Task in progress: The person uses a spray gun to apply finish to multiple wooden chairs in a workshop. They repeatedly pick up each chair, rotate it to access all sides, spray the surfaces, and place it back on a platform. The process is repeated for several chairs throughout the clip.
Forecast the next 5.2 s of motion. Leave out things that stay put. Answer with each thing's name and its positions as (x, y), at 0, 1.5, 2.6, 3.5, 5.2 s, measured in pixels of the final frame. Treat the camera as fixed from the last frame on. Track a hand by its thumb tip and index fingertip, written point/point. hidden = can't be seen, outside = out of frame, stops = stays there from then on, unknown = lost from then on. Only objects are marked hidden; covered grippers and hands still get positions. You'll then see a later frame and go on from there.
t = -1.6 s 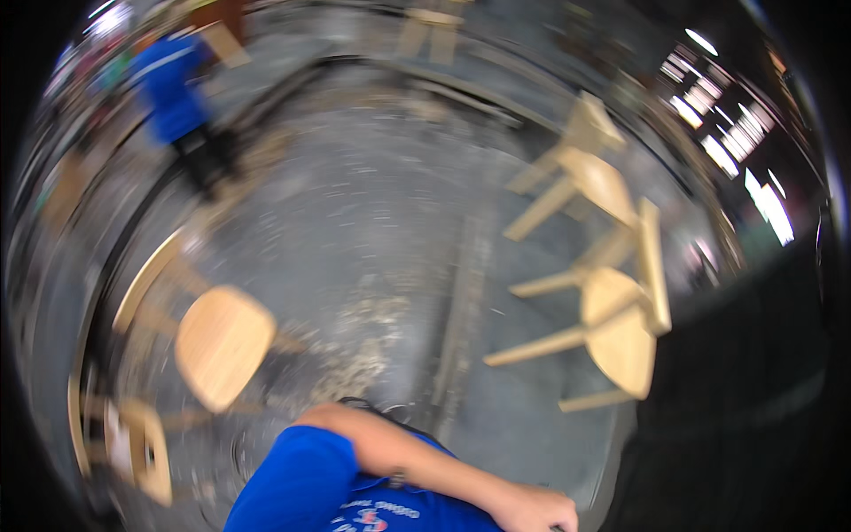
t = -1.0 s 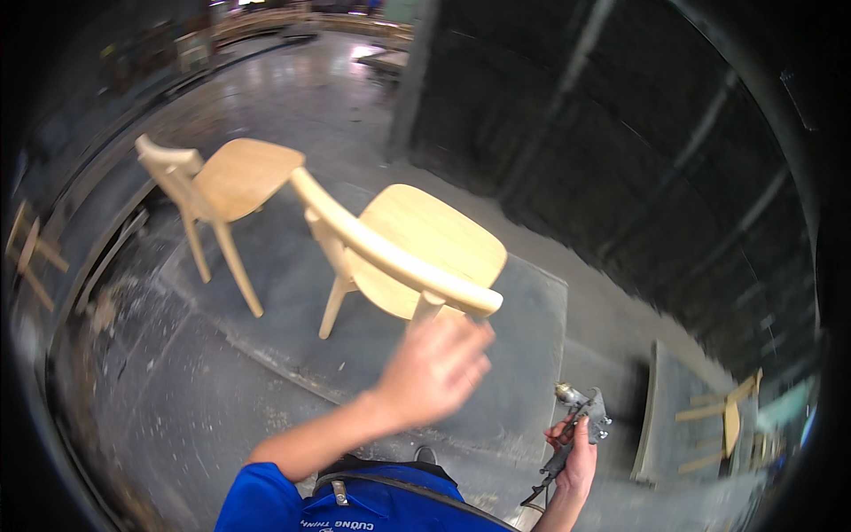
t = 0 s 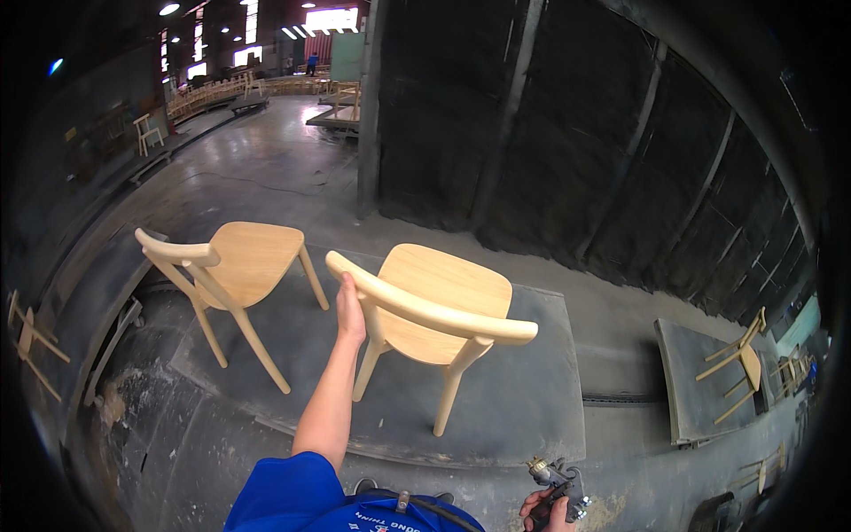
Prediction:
light wooden chair: (432, 313) (424, 253) (429, 247) (439, 229) (477, 245)
metal spray gun with hose: (558, 489) (591, 433) (498, 471) (440, 393) (492, 315)
left hand: (341, 273)/(359, 272) (382, 173)/(369, 178) (386, 309)/(371, 293) (382, 330)/(374, 322) (431, 356)/(421, 352)
right hand: (564, 491)/(534, 493) (606, 432)/(593, 423) (487, 472)/(511, 468) (428, 403)/(449, 378) (490, 319)/(492, 313)

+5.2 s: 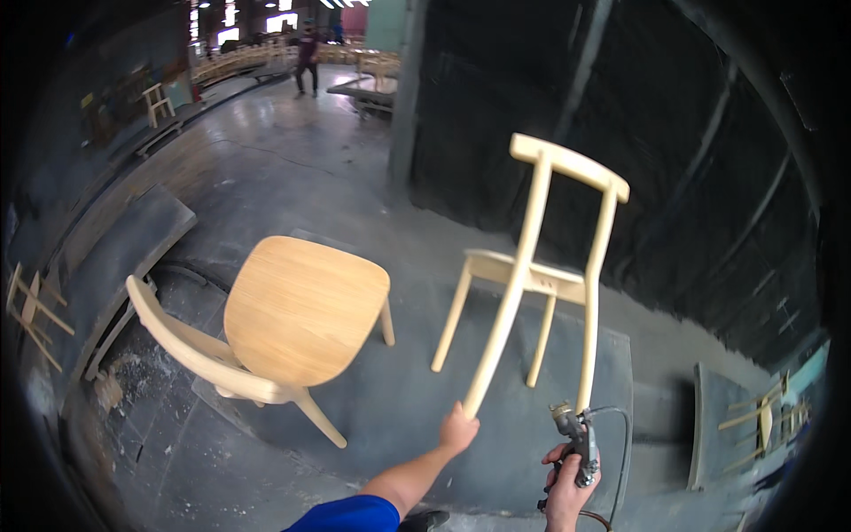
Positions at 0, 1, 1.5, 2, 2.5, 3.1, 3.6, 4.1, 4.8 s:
light wooden chair: (535, 273) (538, 272) (535, 269) (539, 277) (537, 286) (552, 323) (543, 352) (531, 342) (531, 342)
metal spray gun with hose: (577, 439) (565, 491) (621, 478) (645, 475) outside outside outside outside outside
left hand: (474, 418)/(462, 410) (458, 408)/(449, 401) (463, 403)/(451, 395) (461, 417)/(449, 407) (455, 443)/(443, 432) (496, 429)/(481, 416) (477, 437)/(471, 437) (459, 531)/(462, 526) (530, 530)/(525, 525)
right hand: (576, 448)/(575, 432) (570, 494)/(555, 490) (622, 496)/(614, 472) (637, 489)/(647, 465) outside/(618, 530) outside outside outside outside

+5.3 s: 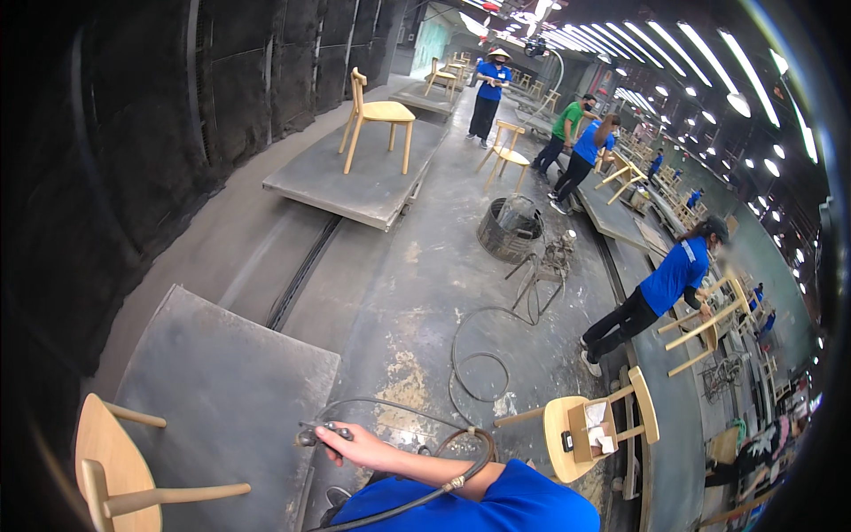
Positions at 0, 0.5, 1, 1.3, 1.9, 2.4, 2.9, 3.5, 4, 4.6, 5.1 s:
metal spray gun with hose: (323, 435) (352, 394) (374, 341) (387, 346) (390, 318) (379, 383) (342, 490) outside hidden hidden hidden
left hand: outside (354, 506)/(338, 494) (381, 458)/(361, 426) (402, 457)/(380, 429) (406, 458)/(382, 427) (409, 504)/(375, 480) outside outside unknown
right hand: (318, 429)/(324, 447) (344, 390)/(348, 408) (375, 338)/(377, 353) (385, 342)/(391, 355) (404, 302)/(384, 323) (407, 387)/(363, 377) (340, 494)/(351, 497) outside unknown

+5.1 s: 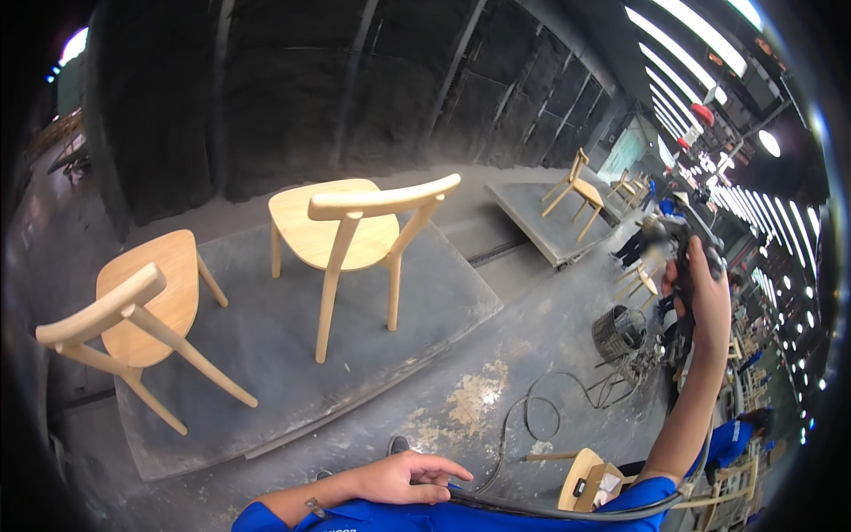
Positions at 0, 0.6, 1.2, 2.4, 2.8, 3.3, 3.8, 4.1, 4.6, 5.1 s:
light wooden chair: (346, 233) (346, 233) (346, 233) (362, 245) (409, 217) (410, 214) (408, 201) (418, 207) stops
metal spray gun with hose: (689, 250) (641, 317) (547, 354) (567, 321) (596, 306) (611, 292) (583, 289) (581, 332) (610, 291) (575, 264)
left hand: (450, 496)/(472, 477) (329, 424)/(329, 428) (263, 352)/(273, 358) (329, 269)/(330, 276) (401, 278)/(400, 255) (378, 262)/(387, 243) (381, 229)/(390, 216) (389, 227)/(391, 215) (396, 230)/(393, 217) (388, 229)/(391, 214)
right hand: (695, 235)/(680, 259) (659, 314)/(635, 318) (548, 346)/(542, 359) (565, 313)/(557, 325) (599, 306)/(589, 309) (620, 291)/(603, 293) (586, 287)/(576, 293) (582, 326)/(571, 335) (625, 287)/(605, 295) (577, 258)/(572, 269)

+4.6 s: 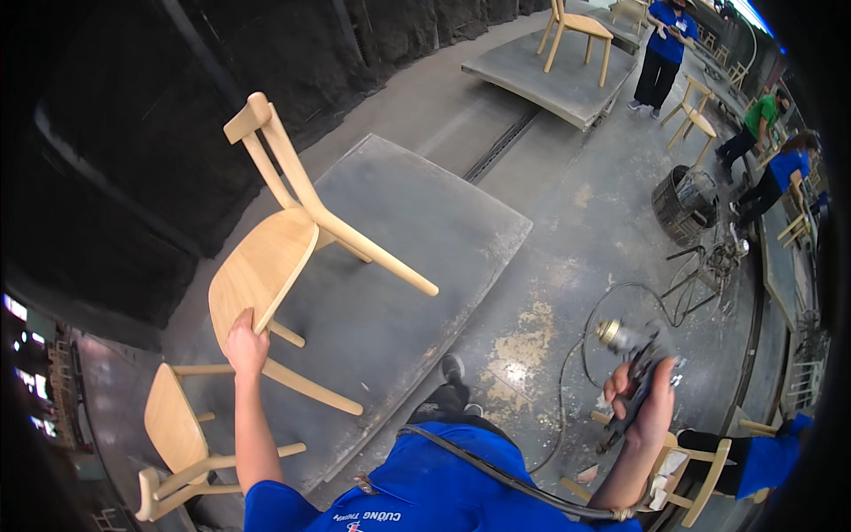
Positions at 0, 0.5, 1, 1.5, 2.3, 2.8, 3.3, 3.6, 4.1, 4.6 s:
light wooden chair: (273, 259) (288, 238) (286, 231) (286, 225) (265, 217) (248, 230) (245, 228) (245, 230) (245, 239) (258, 253)
metal spray gun with hose: (641, 362) (575, 248) (583, 237) (504, 147) (553, 225) (436, 355) (499, 325) (446, 364) (461, 383) (504, 454)
left hand: (258, 328)/(248, 310) (250, 332)/(248, 302) (244, 343)/(237, 314) (245, 350)/(231, 330) (240, 303)/(229, 297) (284, 317)/(283, 323) (284, 313)/(282, 314) (288, 315)/(282, 314) (294, 322)/(289, 320) (328, 344)/(316, 339)
right hand: (677, 355)/(628, 366) (579, 233)/(573, 259) (582, 222)/(579, 245) (507, 141)/(504, 159) (566, 214)/(555, 243) (468, 383)/(433, 326) (523, 340)/(500, 315) (461, 372)/(447, 349) (454, 399)/(461, 372) (493, 499)/(516, 424)

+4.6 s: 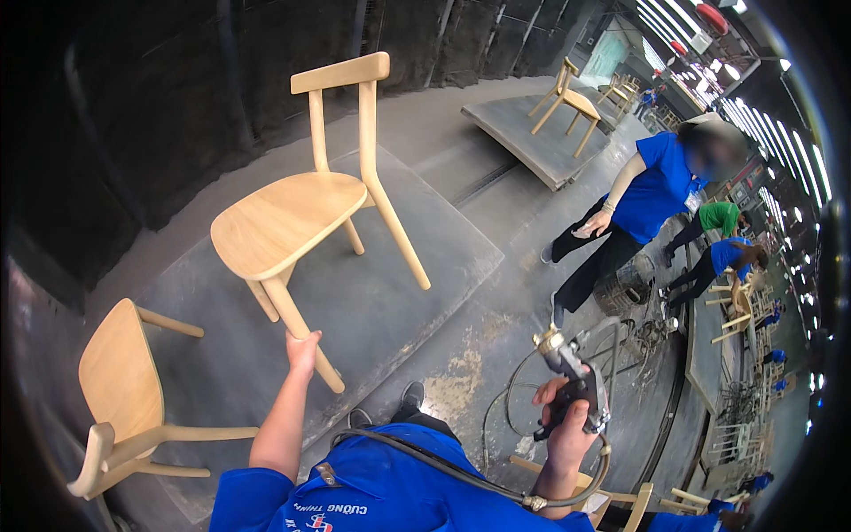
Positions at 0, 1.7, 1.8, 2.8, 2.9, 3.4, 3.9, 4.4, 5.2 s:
light wooden chair: (299, 215) (400, 223) (400, 223) (360, 226) (354, 239) (344, 226) (383, 176) (382, 191) (384, 186)
metal spray gun with hose: (574, 379) (563, 420) (568, 409) (580, 251) (585, 239) (577, 232) (597, 220) (623, 187) (634, 238)
left hand: (316, 331)/(300, 325) (279, 411)/(284, 415) (277, 397)/(284, 401) (258, 297)/(276, 291) (252, 312)/(264, 306) (293, 312)/(305, 305) (355, 264)/(364, 263) (395, 291)/(401, 291) (388, 273)/(395, 235)
right hand: (583, 405)/(570, 365) (565, 428)/(553, 419) (571, 421)/(560, 406) (581, 261)/(573, 244) (586, 246)/(577, 233) (582, 240)/(573, 225) (619, 226)/(585, 224) (647, 198)/(612, 190) (650, 235)/(627, 253)

